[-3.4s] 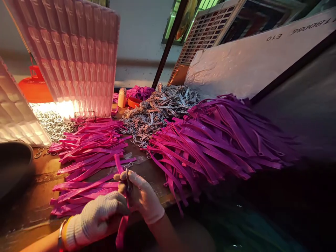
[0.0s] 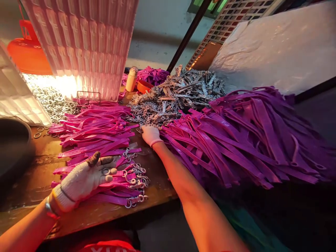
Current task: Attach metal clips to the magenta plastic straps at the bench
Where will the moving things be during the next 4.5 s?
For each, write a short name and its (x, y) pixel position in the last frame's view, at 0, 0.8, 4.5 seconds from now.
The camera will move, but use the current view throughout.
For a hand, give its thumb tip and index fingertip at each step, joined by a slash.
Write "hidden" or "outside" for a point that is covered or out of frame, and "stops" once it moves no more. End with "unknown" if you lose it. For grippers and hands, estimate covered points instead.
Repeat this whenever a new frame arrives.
right hand: (145, 131)/(143, 130) (108, 180)/(98, 172) (128, 175)/(123, 170)

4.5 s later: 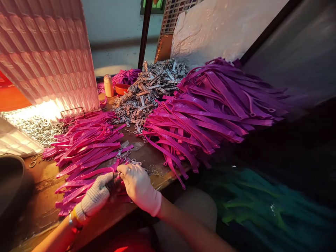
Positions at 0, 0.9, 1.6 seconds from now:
magenta plastic strap: (102, 172) (87, 167) (87, 204)
right hand: (123, 174)/(118, 171) (119, 191)/(125, 185) (100, 198)/(107, 178)

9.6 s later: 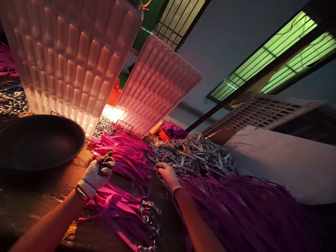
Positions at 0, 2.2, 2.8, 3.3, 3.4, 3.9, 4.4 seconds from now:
handful of metal rings: (106, 165) (112, 179) (109, 179) (108, 175) (107, 174) (103, 166) hidden
left hand: (108, 159)/(106, 156) (120, 170)/(118, 174) (119, 166)/(116, 170) (118, 174)/(116, 173) (116, 177)/(117, 172) (109, 163)/(108, 158) unknown
right hand: (158, 170)/(153, 167) (119, 169)/(116, 172) (119, 168)/(116, 169) (116, 169)/(118, 174) (114, 168)/(116, 172) (111, 162)/(107, 166) (137, 168)/(133, 167)

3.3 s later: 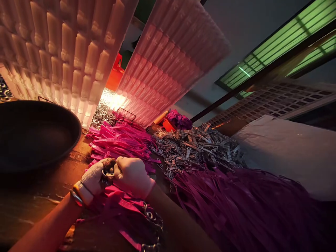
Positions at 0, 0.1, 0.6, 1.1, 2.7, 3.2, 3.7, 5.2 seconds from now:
handful of metal rings: (108, 174) (107, 173) (101, 163) hidden (106, 171) hidden hidden (138, 188)
magenta plastic strap: hidden hidden hidden hidden (135, 154) (121, 197) (113, 207) hidden
left hand: (119, 173)/(117, 172) (117, 176)/(118, 170) (108, 159)/(107, 154) unknown
right hand: (116, 165)/(119, 170) (114, 164)/(116, 169) (111, 160)/(106, 164) (140, 163)/(136, 162) (140, 167)/(139, 178) (117, 215)/(118, 235) (113, 191)/(113, 200) (146, 184)/(142, 181)

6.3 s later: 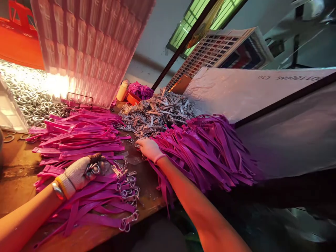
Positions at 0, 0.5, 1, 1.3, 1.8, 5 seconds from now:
handful of metal rings: (94, 169) (90, 177) (96, 174) (99, 182) (100, 186) hidden
small metal clip: (134, 143) (130, 142) (105, 166) (112, 163) (108, 172) hidden
left hand: (102, 159)/(104, 160) (94, 166)/(98, 161) (100, 162)/(102, 160) (108, 170)/(108, 170) (111, 172)/(107, 178) unknown
right hand: (138, 148)/(135, 148) (131, 147)/(125, 142) (109, 169)/(101, 159) (110, 166)/(107, 156) (111, 171)/(106, 172) (87, 164)/(84, 156)

